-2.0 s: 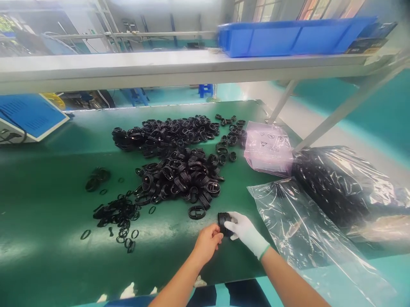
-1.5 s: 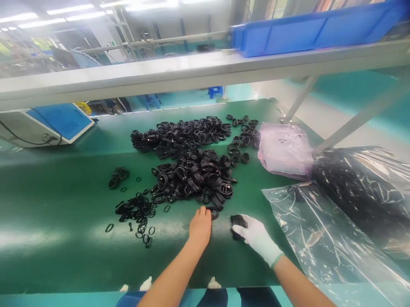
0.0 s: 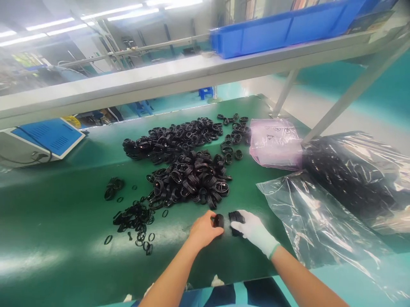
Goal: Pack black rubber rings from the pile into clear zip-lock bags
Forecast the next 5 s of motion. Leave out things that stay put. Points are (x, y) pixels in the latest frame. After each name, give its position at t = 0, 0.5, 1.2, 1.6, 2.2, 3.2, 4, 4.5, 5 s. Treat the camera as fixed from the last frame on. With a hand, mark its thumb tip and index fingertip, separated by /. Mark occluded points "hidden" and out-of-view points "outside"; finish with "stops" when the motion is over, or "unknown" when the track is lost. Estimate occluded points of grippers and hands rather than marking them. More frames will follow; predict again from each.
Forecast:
stack of black rubber rings: (236, 223) (232, 222) (231, 222) (231, 222) (229, 222) (227, 223) (225, 223) (223, 222) (227, 228)
left hand: (220, 229)/(216, 220) (230, 230)/(226, 216) (229, 240)/(224, 214) (207, 208)/(214, 205) (219, 236)/(221, 211) (200, 213)/(204, 203) (217, 218)/(213, 225) (216, 234)/(214, 215) (223, 248)/(216, 219)
right hand: (235, 223)/(235, 214) (233, 222)/(235, 217) (230, 224)/(233, 216) (229, 223)/(233, 217) (230, 224)/(233, 217) (224, 227)/(235, 219) (224, 226)/(234, 219) (220, 228)/(236, 215) (234, 216)/(234, 216)

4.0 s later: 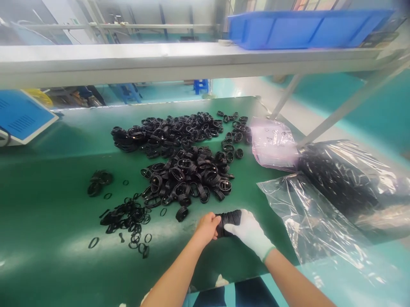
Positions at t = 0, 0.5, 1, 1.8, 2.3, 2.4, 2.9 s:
left hand: (220, 217)/(217, 224) (221, 233)/(218, 214) (228, 246)/(220, 217) (228, 250)/(221, 221) (226, 248)/(220, 222) (224, 246)/(220, 222) (215, 235)/(218, 217)
right hand: (228, 225)/(237, 217) (224, 226)/(238, 213) (240, 214)/(238, 214) (230, 231)/(237, 214) (226, 238)/(244, 211) (225, 238)/(243, 211) (221, 229)/(238, 207)

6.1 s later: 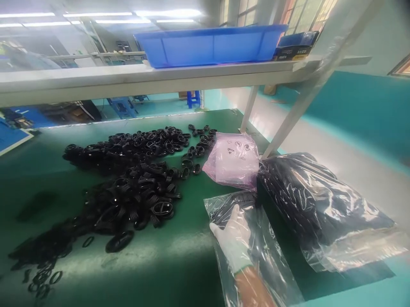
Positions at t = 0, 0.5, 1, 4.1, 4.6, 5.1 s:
stack of black rubber rings: hidden (215, 218) (214, 210) (218, 212) (213, 211) (213, 208)
clear zip-lock bag: hidden (243, 252) (238, 245) (228, 250) stops

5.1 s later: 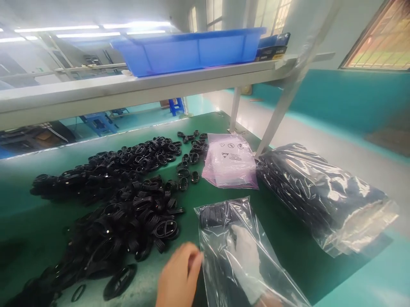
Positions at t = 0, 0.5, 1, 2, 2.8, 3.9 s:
stack of black rubber rings: (221, 215) (230, 211) (229, 209) (222, 216) (225, 213) (230, 216)
clear zip-lock bag: (243, 256) (242, 248) (240, 247) (242, 251) (243, 250) (254, 250)
left hand: (204, 237)/(206, 243) (227, 204)/(227, 200) (225, 211)/(222, 197) (200, 215)/(204, 203) (203, 218)/(204, 208) (198, 223)/(203, 218)
right hand: (232, 236)/(230, 228) (229, 224)/(226, 224) (227, 223)/(229, 223) (217, 241)/(211, 237) (212, 244)/(208, 231) (234, 273)/(226, 253)

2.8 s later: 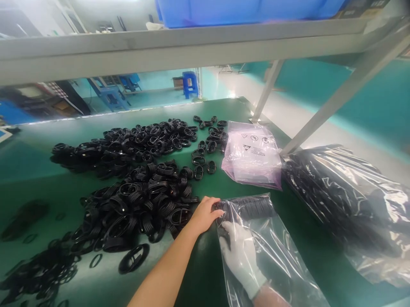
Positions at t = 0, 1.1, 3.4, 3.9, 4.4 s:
stack of black rubber rings: (242, 210) (246, 214) (249, 219) stops
clear zip-lock bag: (263, 254) (275, 256) outside outside outside
stack of black rubber rings: hidden hidden (133, 269) (162, 282) outside
left hand: (221, 213)/(221, 202) (213, 216)/(219, 212) (119, 291)/(128, 279) outside (168, 239)/(174, 238)
right hand: (228, 241)/(224, 227) (249, 273)/(242, 252) outside (158, 293)/(172, 266) outside/(170, 276)

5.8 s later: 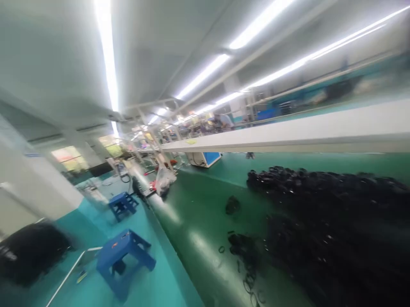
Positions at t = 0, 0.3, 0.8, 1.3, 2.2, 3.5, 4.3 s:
left hand: outside/(321, 304) outside/(325, 298) outside outside outside outside outside

